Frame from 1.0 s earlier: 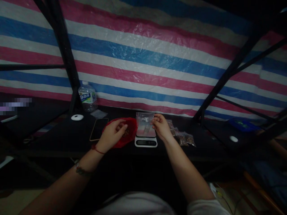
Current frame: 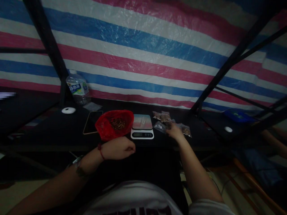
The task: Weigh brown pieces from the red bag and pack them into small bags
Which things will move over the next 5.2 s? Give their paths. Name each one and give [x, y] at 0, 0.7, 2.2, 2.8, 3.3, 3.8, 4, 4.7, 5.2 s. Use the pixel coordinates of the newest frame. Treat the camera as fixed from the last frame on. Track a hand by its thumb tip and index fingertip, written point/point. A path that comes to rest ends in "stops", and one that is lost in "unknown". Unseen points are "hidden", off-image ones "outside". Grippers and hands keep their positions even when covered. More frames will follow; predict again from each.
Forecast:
small clear zip bag: [164, 118] [164, 118] [136, 134] [132, 134] [125, 122] [117, 118] [115, 119] [127, 112] [140, 132]
left hand: [133, 152]/[133, 156] [134, 144]/[139, 146] [138, 139]/[136, 143] [129, 133]/[127, 139] [120, 121]/[118, 125] unknown
right hand: [165, 129]/[168, 124] [164, 119]/[164, 116] [132, 145]/[138, 145] [139, 133]/[141, 136] [135, 122]/[135, 120] [126, 114]/[124, 112] [125, 113]/[121, 112] [138, 113]/[139, 112] [148, 130]/[146, 126]

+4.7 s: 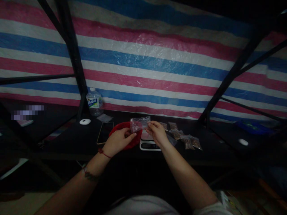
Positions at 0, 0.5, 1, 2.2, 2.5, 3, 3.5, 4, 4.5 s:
small clear zip bag: [140, 124] [150, 142] [170, 130] [171, 141] stops
small clear zip bag: [177, 136] [177, 136] hidden hidden [173, 126] [150, 147] [149, 151] [151, 154] [151, 153]
left hand: [136, 134]/[133, 135] [144, 145]/[142, 150] [149, 154]/[151, 152] [146, 149]/[147, 152] [147, 148]/[147, 150] [146, 144]/[143, 150] [151, 153]/[148, 159] [151, 156]/[147, 160] [151, 153]/[146, 160]
right hand: [147, 124]/[148, 124] [157, 141]/[155, 137] [171, 132]/[170, 131] unknown

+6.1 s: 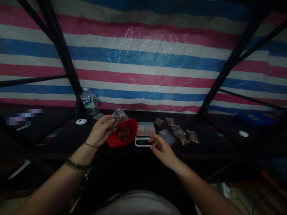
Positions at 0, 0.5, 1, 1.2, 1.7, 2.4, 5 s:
small clear zip bag: [117, 118] [124, 129] [119, 126] [119, 123] [118, 126] [126, 124] [167, 136]
left hand: [118, 122]/[115, 119] [122, 128]/[122, 125] [119, 122]/[118, 121] [120, 121]/[118, 120] [120, 118]/[118, 120] [121, 119]/[123, 119] unknown
right hand: [151, 148]/[149, 137] [152, 157]/[148, 141] [152, 156]/[148, 141] [152, 156]/[147, 143] [153, 155]/[147, 144] [152, 155]/[147, 148] [177, 135]/[181, 131]

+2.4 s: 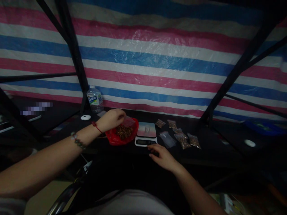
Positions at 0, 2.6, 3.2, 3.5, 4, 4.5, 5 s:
small clear zip bag: [127, 122] [169, 136] stops
small clear zip bag: [184, 142] [182, 139] [162, 129] [143, 138] [146, 143] stops
right hand: [150, 155]/[147, 147] [177, 138]/[183, 134] [163, 135]/[161, 121] [146, 142]/[138, 125] [141, 149]/[145, 152] [145, 146]/[146, 152] [150, 141]/[147, 142]

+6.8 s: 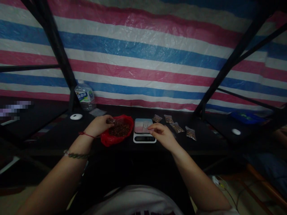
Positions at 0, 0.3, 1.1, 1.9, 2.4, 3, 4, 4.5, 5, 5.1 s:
small clear zip bag: [113, 122] [117, 121] [119, 119] [119, 123] [120, 122] [148, 125] [161, 127] [164, 130] stops
small clear zip bag: [157, 119] [157, 119] [157, 119] [157, 119] [157, 119] [157, 119] [157, 119] [157, 119] [157, 113] [155, 112]
left hand: [115, 125]/[114, 122] [115, 122]/[115, 119] [119, 118]/[121, 116] [118, 118]/[121, 120] [118, 116]/[121, 118] [142, 127]/[140, 118] [143, 141]/[143, 141] [141, 141]/[143, 142] [140, 139]/[141, 139] [139, 135]/[139, 134]
right hand: [150, 132]/[148, 130] [151, 131]/[149, 130] [151, 133]/[148, 132] [150, 134]/[147, 133] [148, 135]/[146, 135] [148, 130]/[147, 132] [167, 125]/[166, 121] [161, 126]/[162, 120] [157, 113]/[156, 112] [160, 110]/[159, 109]

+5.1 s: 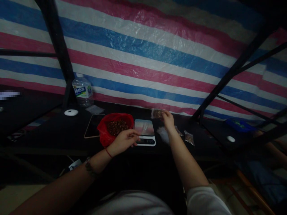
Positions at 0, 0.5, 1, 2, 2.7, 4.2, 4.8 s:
small clear zip bag: [157, 114] [145, 136] [143, 144] [141, 147] [143, 143] [113, 127] [113, 128]
left hand: [140, 138]/[140, 136] [142, 139]/[139, 143] [146, 146]/[141, 152] [141, 149]/[138, 154] [139, 144]/[140, 137] [112, 122]/[114, 122] [112, 122]/[117, 123]
right hand: [162, 112]/[160, 112] [150, 128]/[149, 125] [140, 152]/[143, 154] [145, 147]/[140, 150] [149, 145]/[146, 138] [160, 130]/[157, 130] [158, 131]/[156, 131]

